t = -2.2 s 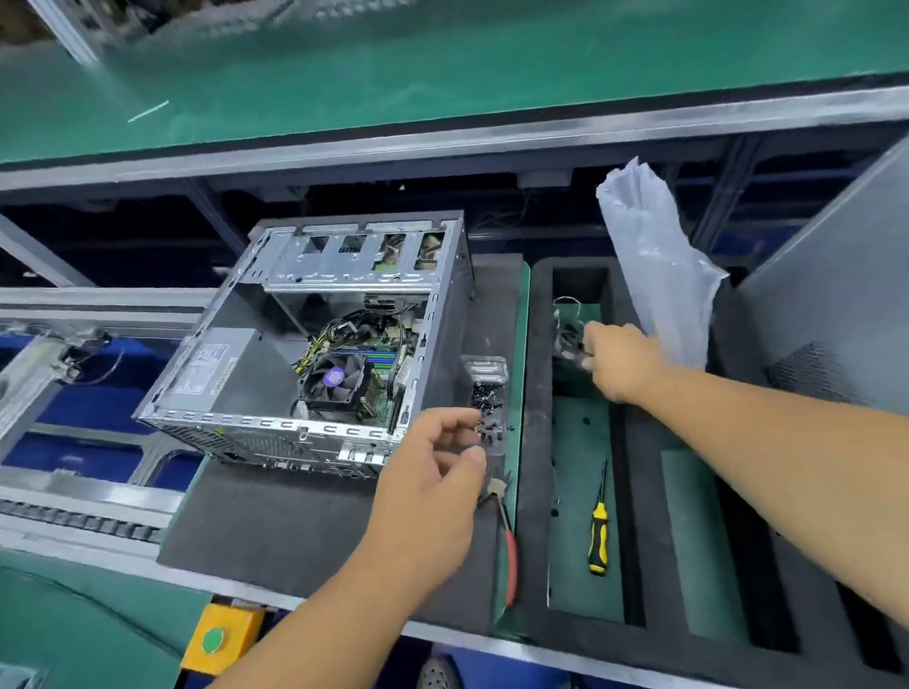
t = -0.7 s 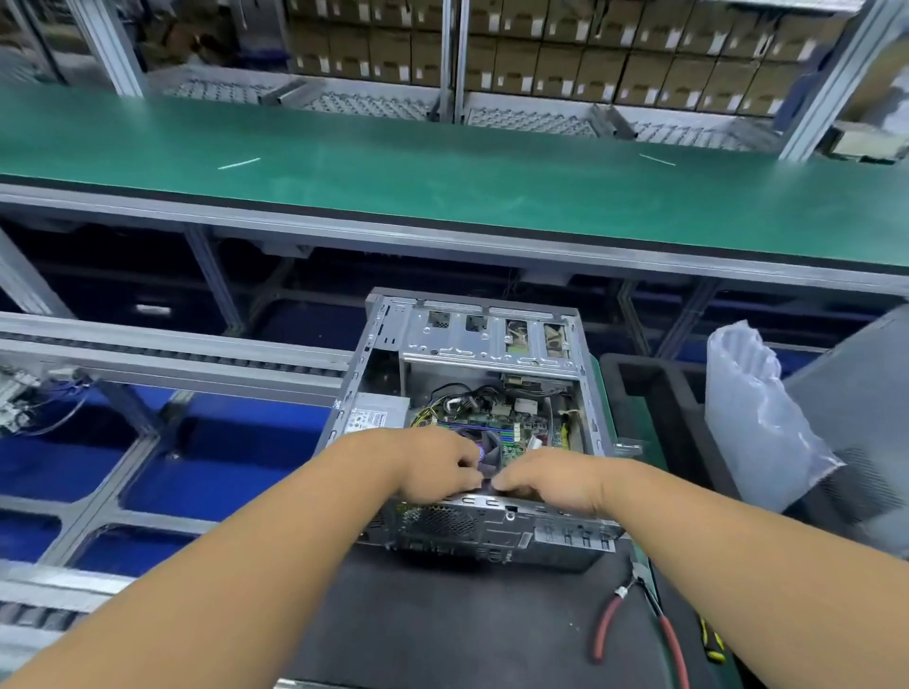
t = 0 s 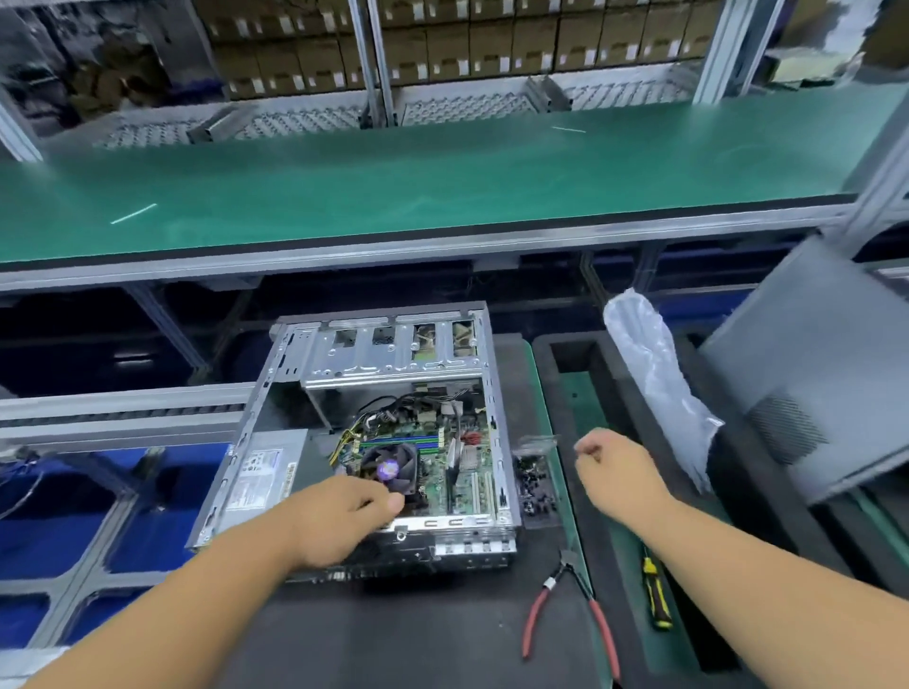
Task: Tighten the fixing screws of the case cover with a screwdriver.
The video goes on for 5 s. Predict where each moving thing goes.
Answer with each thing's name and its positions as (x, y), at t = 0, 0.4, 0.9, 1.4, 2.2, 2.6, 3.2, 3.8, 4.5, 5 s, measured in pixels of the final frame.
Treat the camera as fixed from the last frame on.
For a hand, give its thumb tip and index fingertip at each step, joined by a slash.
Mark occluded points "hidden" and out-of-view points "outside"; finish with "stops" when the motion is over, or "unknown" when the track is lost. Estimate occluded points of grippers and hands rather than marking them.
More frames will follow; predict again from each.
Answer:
yellow and black screwdriver: (655, 585) (655, 585) (650, 559) (652, 555) (610, 459) (591, 478) (620, 456) (626, 480) (630, 476) (591, 460)
left hand: (400, 496)/(362, 517) (402, 485)/(383, 497) (540, 462)/(547, 455) (513, 440)/(548, 406) (512, 438)/(547, 410) (511, 430)/(552, 422) (526, 469)/(539, 452) (562, 526)/(574, 525) (543, 484)/(564, 494) (560, 506)/(574, 507)
right hand: (587, 460)/(575, 458) (587, 486)/(585, 489) (657, 606)/(643, 584) (655, 601)/(642, 591) (626, 448)/(619, 453) (602, 459)/(602, 472) (646, 436)/(641, 453) (652, 457)/(645, 472) (650, 461)/(644, 468) (604, 433)/(601, 448)

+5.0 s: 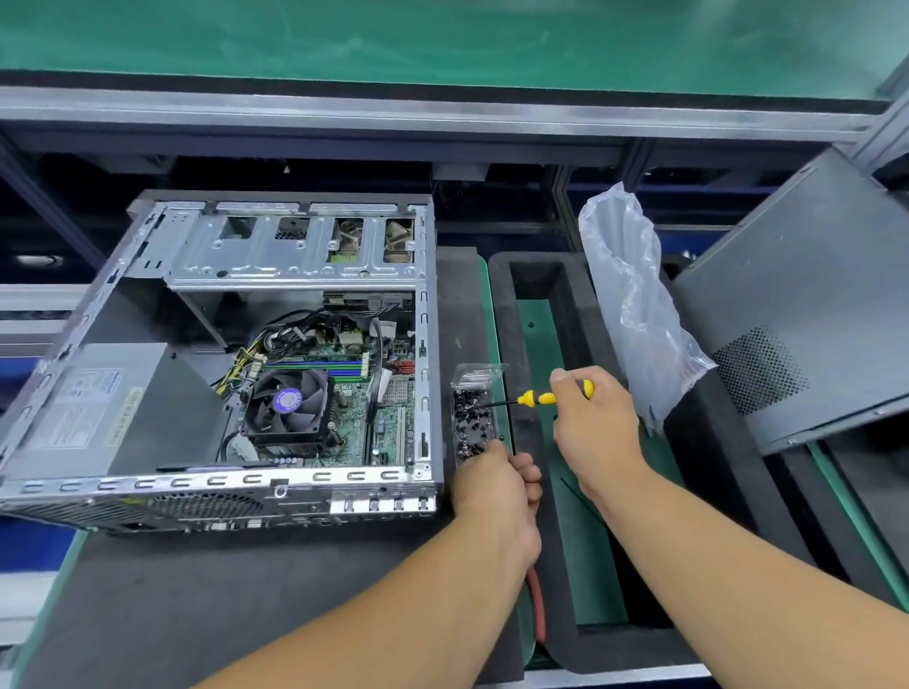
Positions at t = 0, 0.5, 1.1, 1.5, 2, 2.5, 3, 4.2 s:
yellow and black screwdriver: (540, 398) (565, 407) (578, 417) (583, 425) (555, 433) (586, 452) (585, 447) (564, 431)
left hand: (499, 448)/(514, 450) (471, 430)/(504, 436) (488, 416)/(508, 435) (504, 465)/(515, 456) (493, 507)/(511, 477) (487, 445)/(511, 459) (493, 454)/(513, 465) (487, 475)/(509, 468)
right hand: (559, 367)/(554, 385) (592, 387)/(583, 394) (608, 401)/(600, 409) (611, 409)/(605, 419) (576, 408)/(570, 421) (616, 435)/(609, 441) (613, 418)/(604, 427) (592, 410)/(583, 415)

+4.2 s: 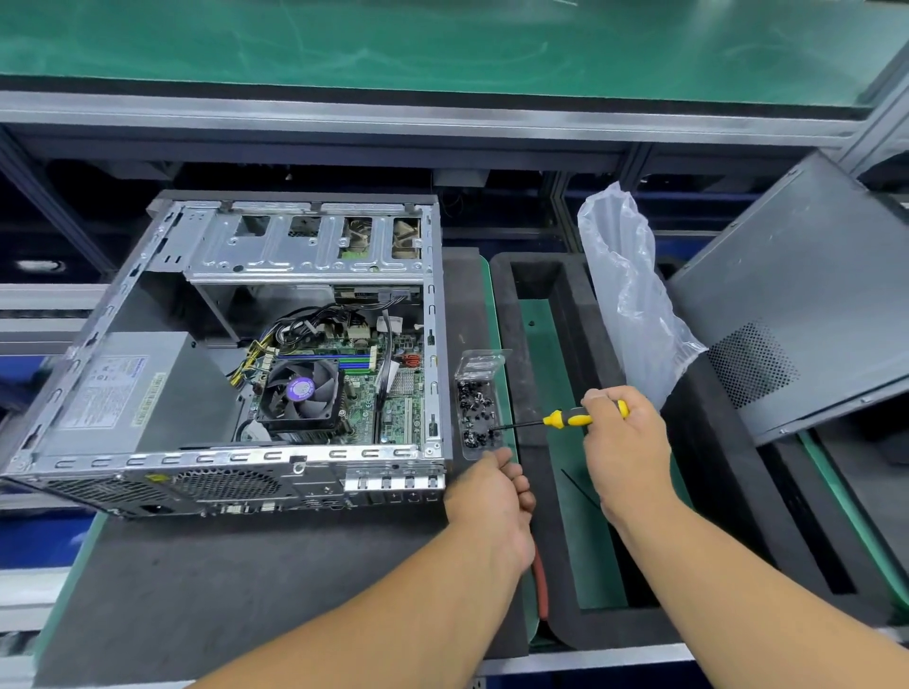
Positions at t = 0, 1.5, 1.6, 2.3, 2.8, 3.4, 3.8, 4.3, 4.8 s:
yellow and black screwdriver: (565, 418) (591, 407) (593, 411) (582, 519) (385, 567) (247, 675) (242, 644) (289, 618) (341, 572)
open metal computer case: (260, 354) (260, 354) (260, 354) (260, 354) (260, 354) (260, 354) (260, 354) (269, 360) (271, 333)
left hand: (492, 462)/(513, 455) (477, 386)/(507, 404) (466, 390)/(514, 403) (527, 485)/(550, 487) (274, 436)/(277, 462) (193, 487)/(204, 506) (190, 478)/(230, 517) (204, 497)/(219, 404) (282, 434)/(238, 416)
right hand: (592, 396)/(583, 401) (623, 397)/(619, 403) (624, 403)/(618, 411) (613, 558)/(601, 537) (410, 621)/(406, 589) outside/(226, 687) (239, 659)/(208, 624) (287, 648)/(258, 613) (334, 602)/(312, 564)

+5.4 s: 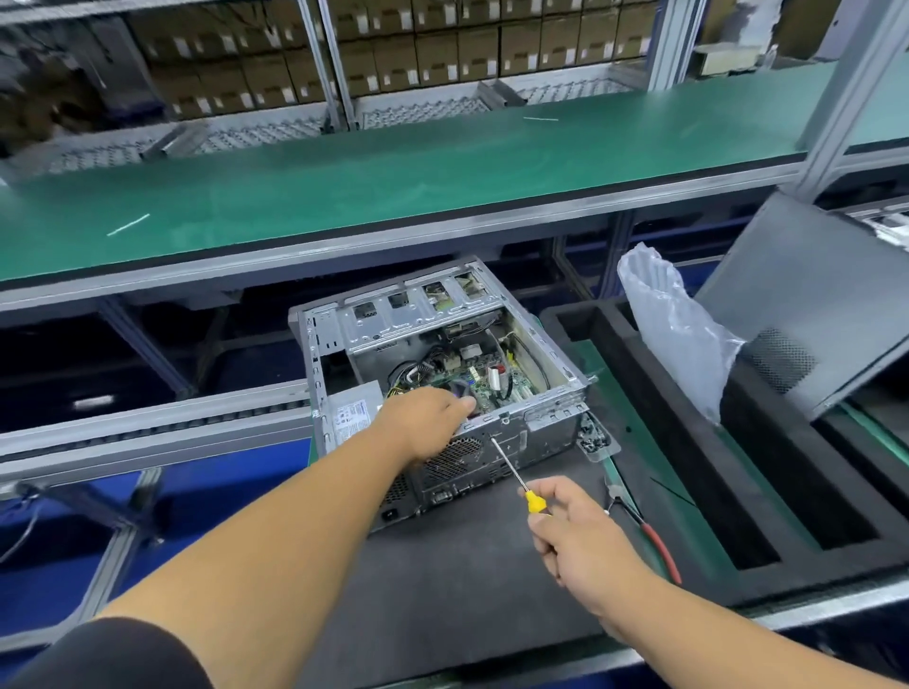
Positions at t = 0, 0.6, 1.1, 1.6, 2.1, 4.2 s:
yellow and black screwdriver: (535, 503) (523, 499) (518, 493) (515, 491) (517, 485) (516, 492)
left hand: (471, 393)/(445, 430) (463, 400)/(439, 434) (456, 405)/(435, 432) (462, 404)/(438, 433) (450, 411)/(441, 428) (470, 401)/(450, 429)
right hand: (538, 521)/(518, 497) (523, 515)/(508, 491) (518, 499)/(503, 481) (517, 480)/(501, 502) (508, 486)/(515, 504) (510, 480)/(501, 503)

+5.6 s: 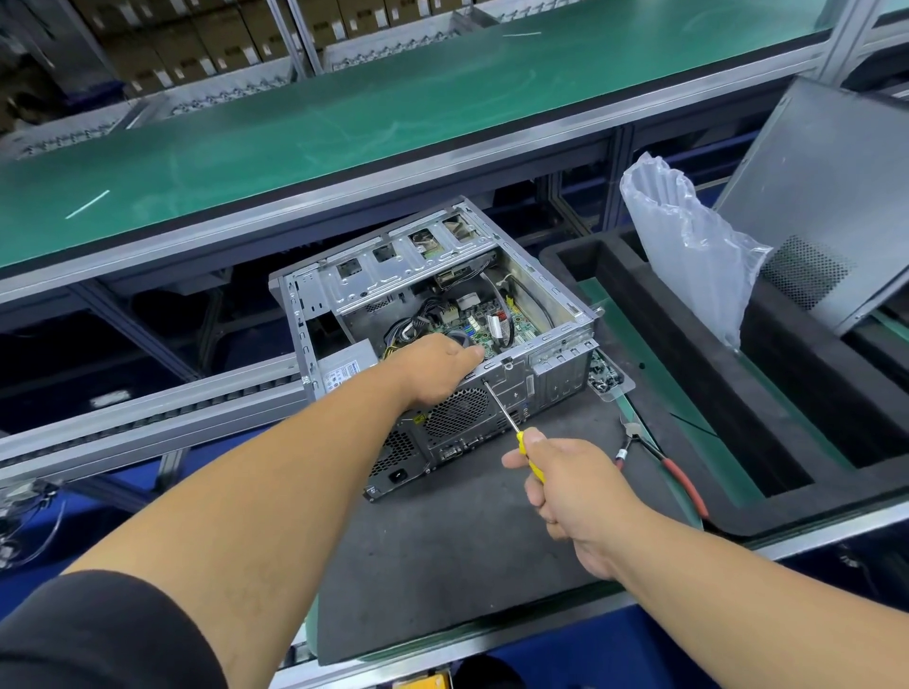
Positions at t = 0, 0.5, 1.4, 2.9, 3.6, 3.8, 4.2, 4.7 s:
yellow and black screwdriver: (527, 448) (523, 455) (521, 443) (523, 448) (532, 445) (525, 434) (516, 424) (526, 443)
right hand: (527, 430)/(510, 460) (525, 434)/(503, 473) (518, 432)/(507, 471) (518, 423)/(514, 468) (536, 428)/(516, 462) (507, 430)/(524, 458) (508, 421)/(533, 458) (498, 445)/(524, 460)

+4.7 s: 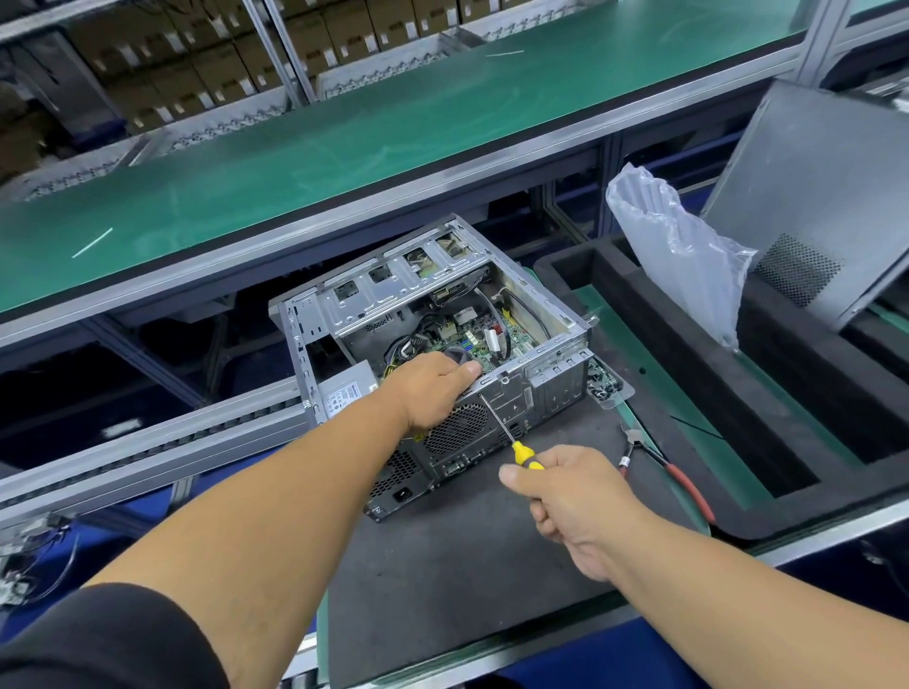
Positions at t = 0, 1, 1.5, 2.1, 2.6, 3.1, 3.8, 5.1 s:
yellow and black screwdriver: (525, 456) (540, 466) (518, 492) (512, 502) (510, 516) (499, 523) (479, 512) (474, 518)
left hand: (475, 362)/(439, 393) (435, 491)/(441, 444) (435, 466)/(444, 449) (445, 452)/(441, 444) (452, 463)/(450, 454) (435, 374)/(413, 407) (430, 380)/(417, 411) (452, 368)/(411, 403)
right hand: (498, 460)/(525, 473) (541, 455)/(556, 485) (521, 487)/(555, 521) (514, 496)/(546, 527) (511, 515)/(546, 547) (503, 515)/(528, 544) (484, 505)/(504, 538) (461, 526)/(478, 540)

